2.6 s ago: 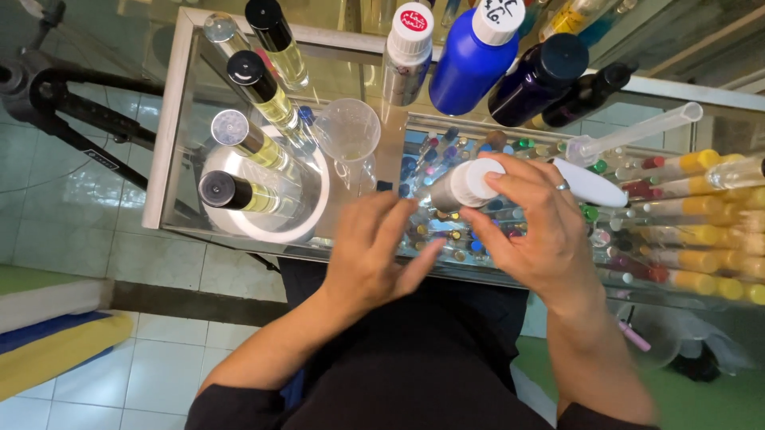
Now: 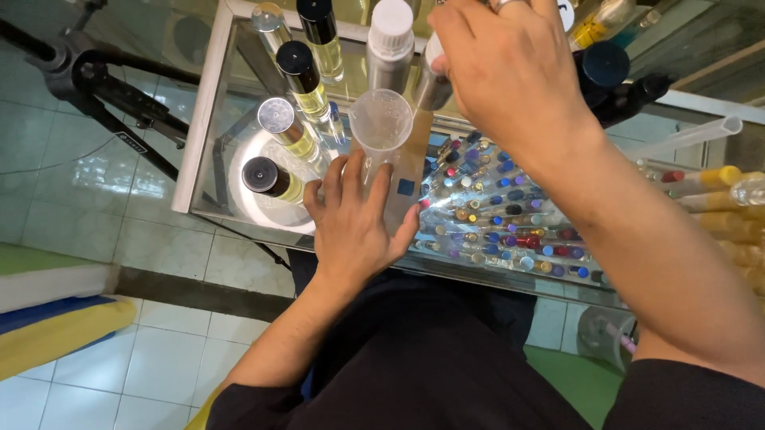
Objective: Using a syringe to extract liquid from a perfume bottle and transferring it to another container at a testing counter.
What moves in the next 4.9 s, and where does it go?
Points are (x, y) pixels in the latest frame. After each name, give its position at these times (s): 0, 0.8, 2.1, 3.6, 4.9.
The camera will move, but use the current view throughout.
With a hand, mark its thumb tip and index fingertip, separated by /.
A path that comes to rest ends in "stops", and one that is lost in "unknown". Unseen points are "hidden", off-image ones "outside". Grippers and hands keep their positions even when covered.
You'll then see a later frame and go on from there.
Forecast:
small labelled aluminium perfume bottle: (434, 79) (507, 153) (516, 144) (531, 156) (503, 140)
white screw cap with red sticker: (439, 50) (532, 131) (531, 126) (563, 145) (555, 143)
narrow plastic measuring cylinder: (681, 140) (681, 140) (521, 229) (504, 237) (504, 237)
left hand: (416, 204)/(385, 169) (466, 235)/(449, 196) (544, 153)/(538, 117) (550, 173)/(538, 140) (532, 153)/(523, 125)
right hand: (437, 47)/(455, 40) (520, 144)/(541, 99) (498, 233)/(508, 219) (530, 177)/(551, 97) (542, 158)/(561, 154)

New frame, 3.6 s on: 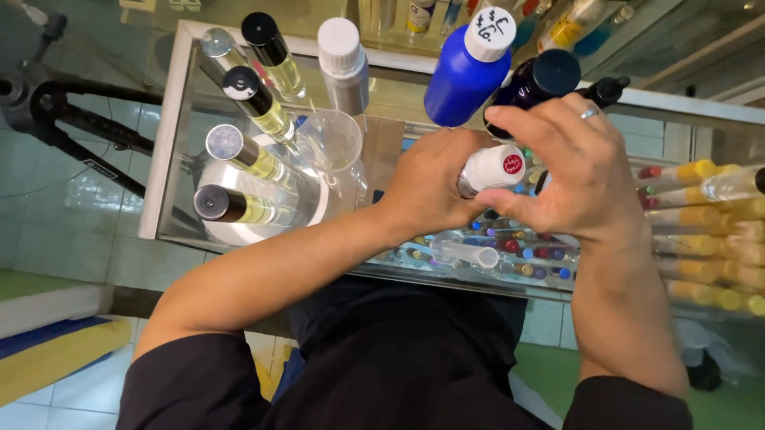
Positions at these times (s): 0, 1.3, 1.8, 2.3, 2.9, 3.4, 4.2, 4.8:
small labelled aluminium perfume bottle: (480, 174) (455, 158) (461, 159) (462, 169) (465, 169) (472, 176) stops
translucent plastic bottle plug: hidden (471, 141) (476, 147) (474, 154) (475, 151) (484, 154) stops
left hand: (504, 189)/(492, 155) (486, 169)/(475, 142) (485, 173)/(478, 144) (486, 181)/(481, 148) (487, 177)/(482, 145) (493, 188)/(492, 144) stops
right hand: (480, 195)/(496, 115) (497, 172)/(514, 168) (504, 188)/(507, 151) (478, 165)/(482, 156) (499, 148)/(487, 159) (487, 164)/(496, 162) (486, 170)/(497, 163) (489, 162)/(500, 164)

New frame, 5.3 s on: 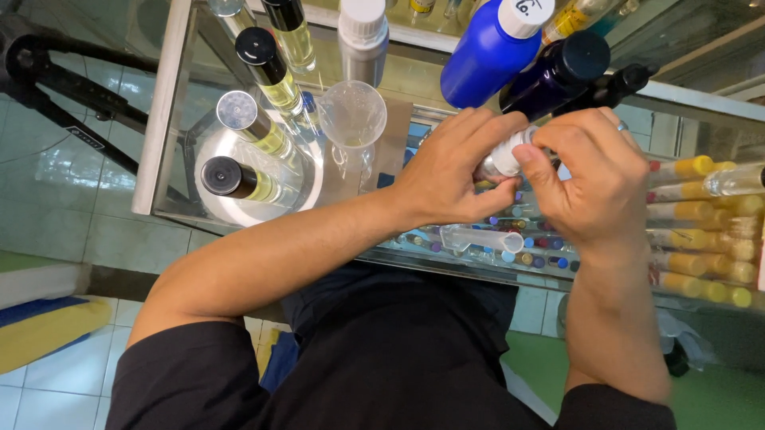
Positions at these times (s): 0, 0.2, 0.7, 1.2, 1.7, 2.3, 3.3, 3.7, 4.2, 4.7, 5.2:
small labelled aluminium perfume bottle: (500, 160) (499, 160) (499, 155) (489, 147) (491, 148) (491, 155) (502, 167) stops
translucent plastic bottle plug: (528, 136) (528, 133) (537, 128) (568, 144) (532, 138) (532, 138) (532, 138) (532, 138) (532, 138) (532, 138) hidden
plastic syringe with long needle: hidden hidden hidden (557, 210) (557, 210) (674, 211) (667, 135) (648, 134) (630, 134) (624, 135) (620, 133)
left hand: (514, 178)/(526, 125) (513, 177)/(527, 124) (515, 176)/(521, 122) (512, 161)/(510, 128) (511, 163)/(514, 131) (516, 179)/(512, 137) (506, 180)/(521, 142) stops
right hand: (528, 142)/(534, 148) (527, 140)/(532, 148) (548, 133)/(551, 136) (558, 147)/(564, 135) (565, 208)/(571, 184) (688, 218)/(731, 154) (755, 124)/(677, 123) (728, 120)/(648, 131) (694, 121)/(627, 132) (689, 120)/(617, 136) (688, 116)/(613, 136)

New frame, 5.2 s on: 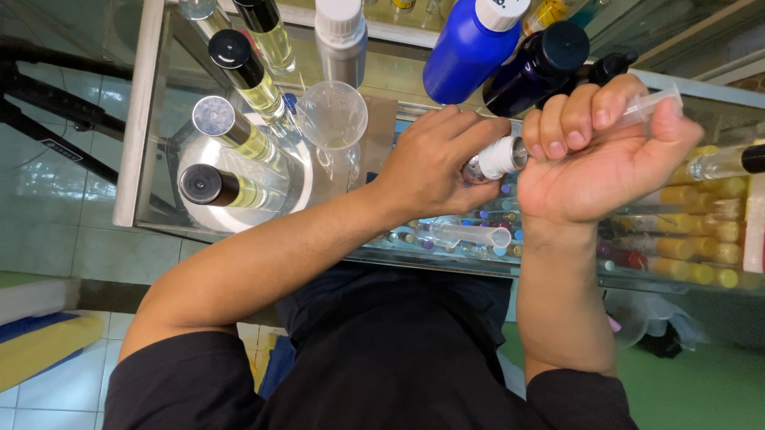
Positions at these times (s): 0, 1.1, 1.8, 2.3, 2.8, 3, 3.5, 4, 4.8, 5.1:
small labelled aluminium perfume bottle: (491, 161) (492, 160) (492, 159) (493, 159) (492, 158) (489, 153) (489, 150) (479, 142) (475, 139) (481, 133)
plastic syringe with long needle: (604, 123) (608, 123) (604, 123) (604, 122) (606, 122) (615, 110) (654, 123) (684, 131) (705, 131) (714, 136)
left hand: (494, 177)/(505, 133) (492, 175)/(504, 135) (490, 177)/(502, 133) (492, 177)/(503, 133) (491, 175)/(501, 132) (496, 170)/(501, 125) (498, 163)/(500, 123) (504, 156)/(497, 125) (480, 174)/(493, 116) (490, 279)/(509, 195)
right hand: (670, 104)/(597, 126) (699, 104)/(598, 127) (710, 105)/(597, 132) (716, 104)/(593, 132) (715, 106)/(591, 128) (617, 119)/(610, 98) (655, 122)/(680, 93) (720, 141)/(726, 128) (751, 151)/outside (754, 150)/outside

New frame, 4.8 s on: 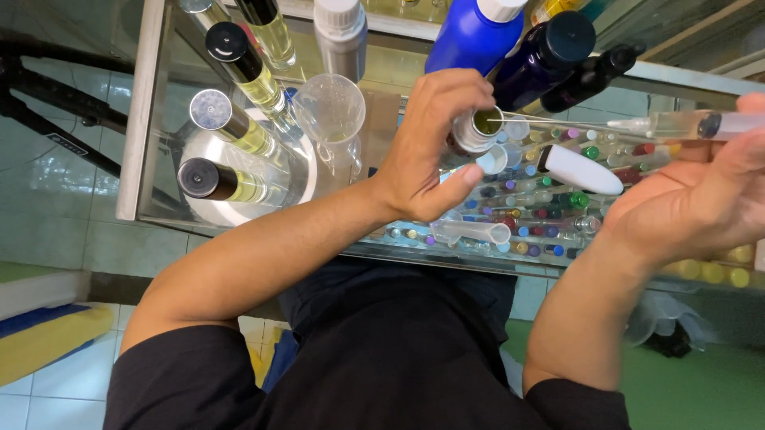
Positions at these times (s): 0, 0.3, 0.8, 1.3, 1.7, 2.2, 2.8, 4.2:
narrow plastic measuring cylinder: (471, 231) (471, 231) (477, 189) (475, 171) stops
plastic syringe with long needle: (711, 125) (720, 131) (712, 121) (715, 145) (708, 144) (707, 144) stops
left hand: (477, 170)/(490, 110) (487, 276)/(507, 191) (510, 195)/(492, 181) (504, 173)/(474, 167) (506, 176)/(476, 171) (508, 176)/(481, 170) (509, 177)/(488, 169) (509, 177)/(493, 167)
right hand: (760, 146)/outside (763, 145)/outside (750, 129)/(764, 122) (761, 157)/outside (762, 149)/(760, 127) (764, 150)/outside (764, 149)/outside (764, 152)/outside

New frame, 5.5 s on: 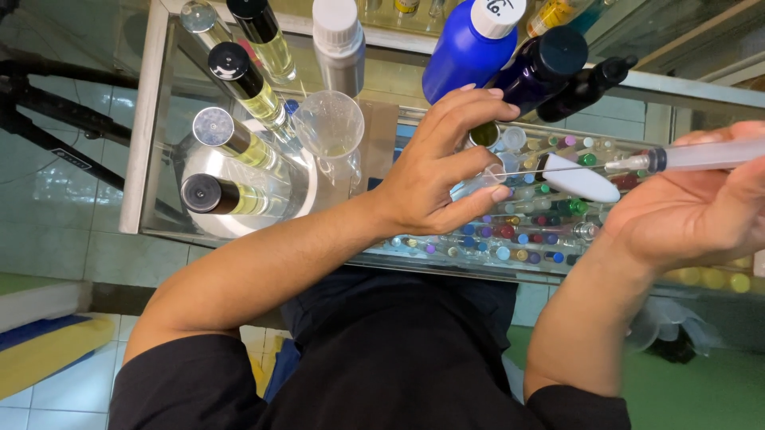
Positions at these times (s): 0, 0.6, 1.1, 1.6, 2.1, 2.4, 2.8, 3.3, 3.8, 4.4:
narrow plastic measuring cylinder: (478, 183) (479, 185) (480, 189) (486, 195) (487, 198) (484, 202) (484, 216) (504, 204) (503, 207) (547, 151)
plastic syringe with long needle: (699, 156) (709, 155) (719, 163) (602, 187) (558, 206) (562, 207) (567, 208) hidden hidden hidden
clear plastic beaker: (329, 129) (329, 129) (329, 129) (329, 129) (329, 129) (329, 129) (329, 129) (336, 133) (343, 137) (445, 151)
left hand: (506, 189)/(495, 178) (508, 191)/(493, 181) (507, 199)/(492, 184) (514, 215)/(506, 191) (513, 212)/(507, 190) (513, 216)/(509, 193) (511, 236)/(508, 203) (483, 208)/(434, 148) (371, 152)/(291, 115) (456, 178)/(426, 120)
right hand: (760, 163)/outside outside outside (594, 188)/(613, 171) (553, 206)/(552, 198) (519, 209)/(532, 194) (469, 212)/(481, 213) (479, 209)/(493, 195) (478, 212)/(504, 201) (521, 164)/(553, 141)

